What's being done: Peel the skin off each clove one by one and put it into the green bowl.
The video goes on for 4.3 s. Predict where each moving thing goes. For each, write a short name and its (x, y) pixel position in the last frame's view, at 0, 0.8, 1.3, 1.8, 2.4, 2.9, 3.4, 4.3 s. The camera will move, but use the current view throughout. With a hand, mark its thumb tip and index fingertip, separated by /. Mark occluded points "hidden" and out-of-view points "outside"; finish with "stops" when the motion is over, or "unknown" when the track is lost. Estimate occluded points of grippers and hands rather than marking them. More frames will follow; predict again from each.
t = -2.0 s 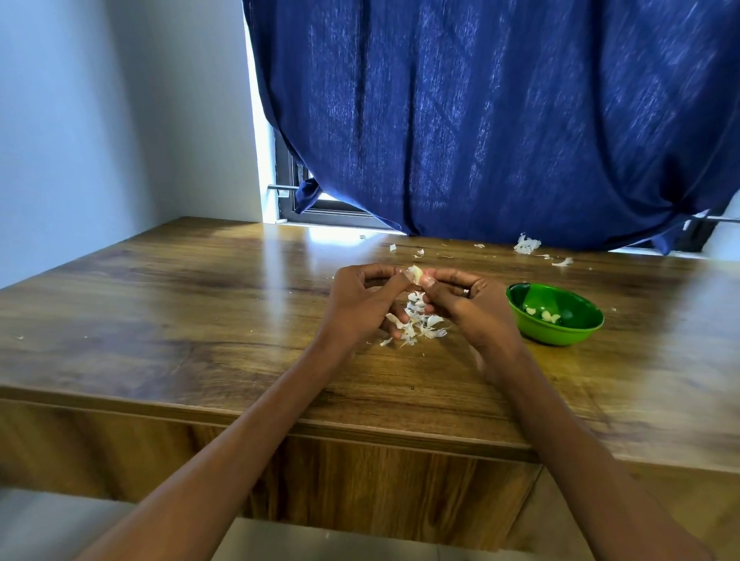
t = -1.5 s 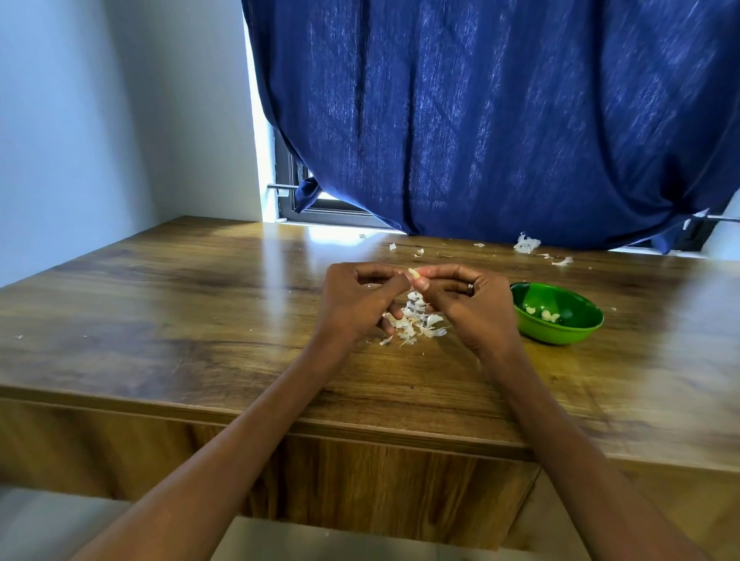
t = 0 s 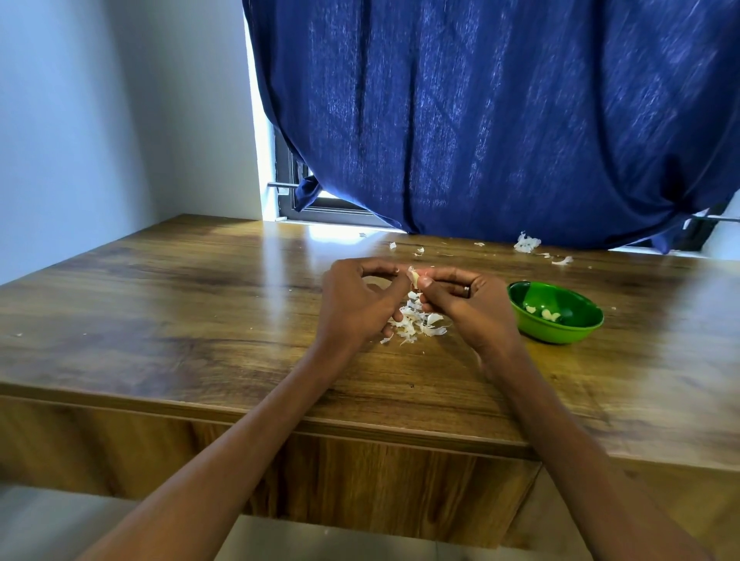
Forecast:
left hand: (408, 270)/(405, 270) (401, 269)/(403, 279) (387, 284)/(400, 273) (405, 281)/(405, 280) (404, 279)/(410, 277) (406, 276)/(404, 278) (403, 284)/(406, 289) (406, 266)/(405, 258)
right hand: (418, 282)/(421, 272) (428, 282)/(425, 274) (428, 284)/(428, 274) (430, 279)/(426, 261) (419, 278)/(413, 280) (416, 284)/(415, 275) (413, 288)/(408, 286) (417, 276)/(417, 265)

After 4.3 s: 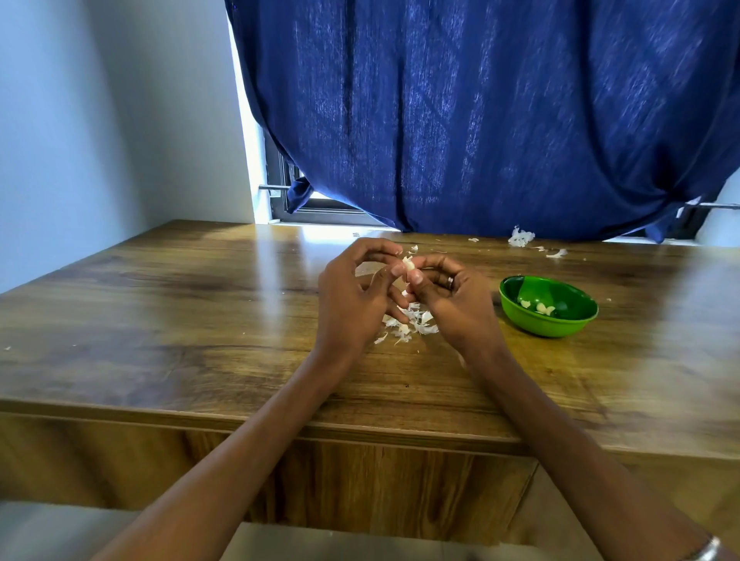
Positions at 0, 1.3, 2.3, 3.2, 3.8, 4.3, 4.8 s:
small garlic clove: (408, 266) (402, 264) (405, 270) (416, 267) (424, 262) (420, 265) (412, 274)
left hand: (397, 265)/(396, 257) (391, 266)/(395, 265) (393, 268)/(395, 265) (397, 269)/(398, 267) (401, 270)/(388, 267) (407, 275)/(410, 264) (396, 280)/(400, 280)
right hand: (409, 274)/(408, 264) (404, 273)/(404, 256) (411, 267)/(403, 263) (420, 257)/(407, 260) (428, 256)/(414, 252) (423, 262)/(411, 250) (411, 271)/(404, 260)

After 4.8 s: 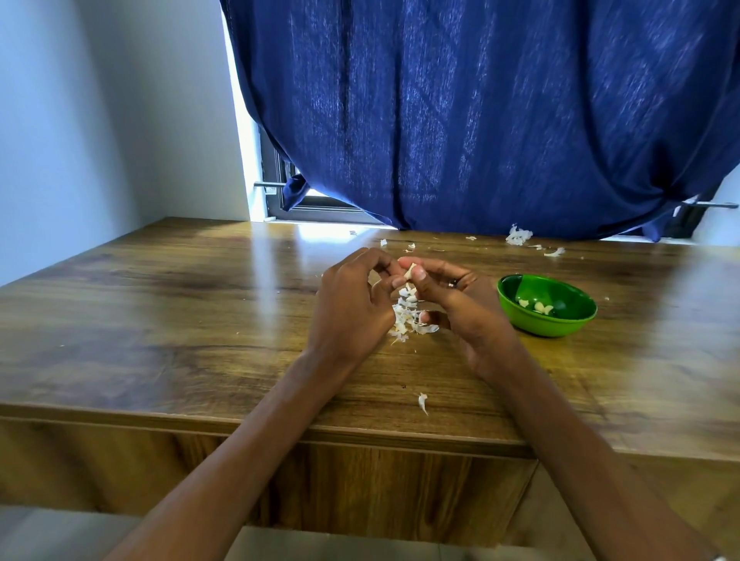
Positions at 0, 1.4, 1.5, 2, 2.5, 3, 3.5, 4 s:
left hand: (393, 279)/(397, 279) (409, 280)/(395, 290) (408, 280)/(394, 290) (403, 277)/(404, 296) (389, 274)/(399, 289) (390, 275)/(400, 290) (381, 263)/(386, 270) (398, 277)/(396, 278)
right hand: (408, 270)/(402, 259) (407, 280)/(402, 273) (408, 279)/(405, 275) (412, 280)/(408, 277) (403, 284)/(399, 271) (404, 287)/(398, 274) (405, 289)/(400, 276) (400, 282)/(399, 267)

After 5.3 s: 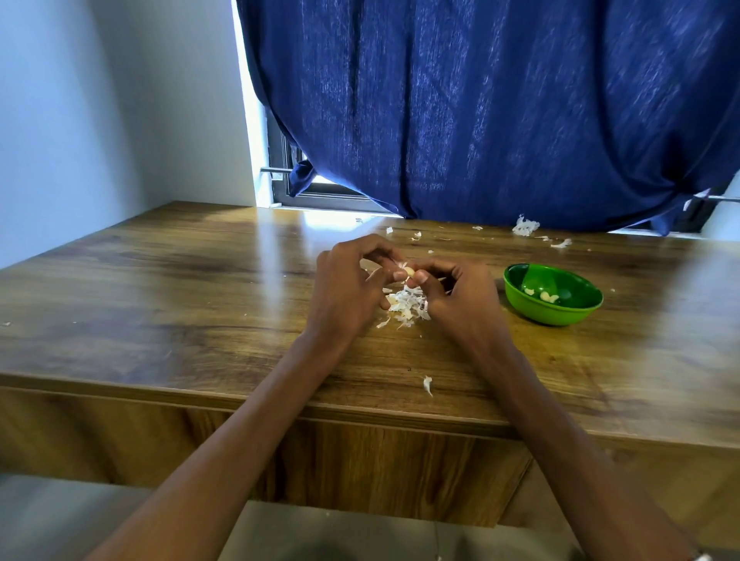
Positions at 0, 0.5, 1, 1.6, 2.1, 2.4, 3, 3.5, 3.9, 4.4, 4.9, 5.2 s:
small garlic clove: (408, 272) (412, 265) (425, 258) (425, 259) (460, 259) (545, 269) hidden hidden hidden hidden hidden hidden
slender garlic clove: hidden hidden hidden hidden hidden hidden hidden (440, 311) (441, 290) (422, 271) (419, 277) (410, 274)
left hand: (400, 268)/(399, 260) (397, 262)/(400, 257) (414, 274)/(412, 255) (382, 271)/(413, 265) (399, 277)/(403, 268) (377, 267)/(388, 257) (356, 281)/(385, 293) (378, 242)/(391, 249) (368, 273)/(385, 248) (404, 256)/(409, 238) (412, 267)/(412, 262) (400, 263)/(403, 259)
right hand: (417, 272)/(405, 261) (418, 269)/(406, 261) (427, 266)/(424, 256) (424, 261)/(426, 256) (463, 268)/(461, 254) (554, 270)/(544, 256) (441, 297)/(423, 292) (447, 309)/(441, 303) (443, 295)/(439, 283) (424, 282)/(423, 265) (415, 292)/(424, 285) (418, 287)/(422, 279)

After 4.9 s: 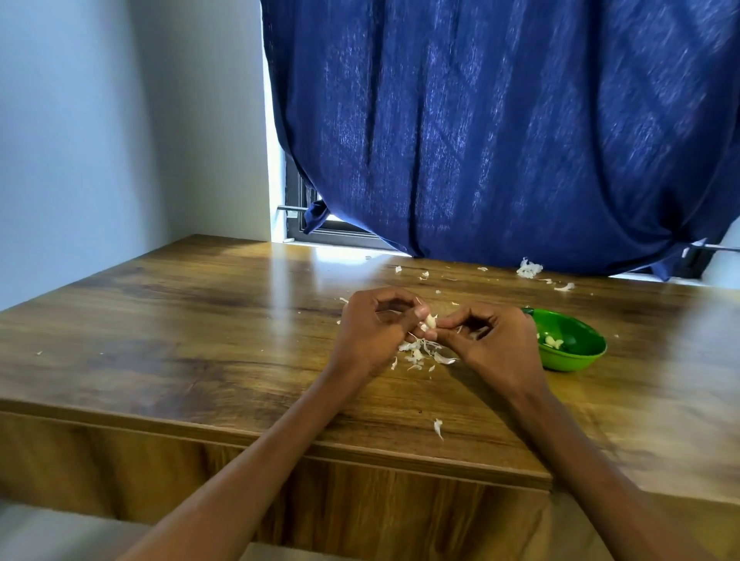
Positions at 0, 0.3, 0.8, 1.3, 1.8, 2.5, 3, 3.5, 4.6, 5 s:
slender garlic clove: (430, 322) (422, 318) (425, 315) (427, 321) (415, 310) (417, 309) (421, 306) (420, 311) (433, 318) (427, 324)
left hand: (424, 311)/(424, 306) (413, 307)/(415, 304) (417, 313)/(414, 309) (420, 313)/(417, 309) (401, 303)/(401, 303) (400, 301)/(400, 302) (410, 295)/(405, 300) (413, 293)/(405, 300) (426, 308)/(416, 309) (422, 311)/(420, 320)
right hand: (427, 335)/(435, 330) (429, 331)/(433, 323) (431, 319)/(436, 303) (420, 328)/(424, 305) (434, 327)/(426, 317) (436, 323)/(440, 320) (422, 330)/(427, 328) (442, 329)/(424, 314) (431, 326)/(424, 304) (431, 329)/(417, 313)

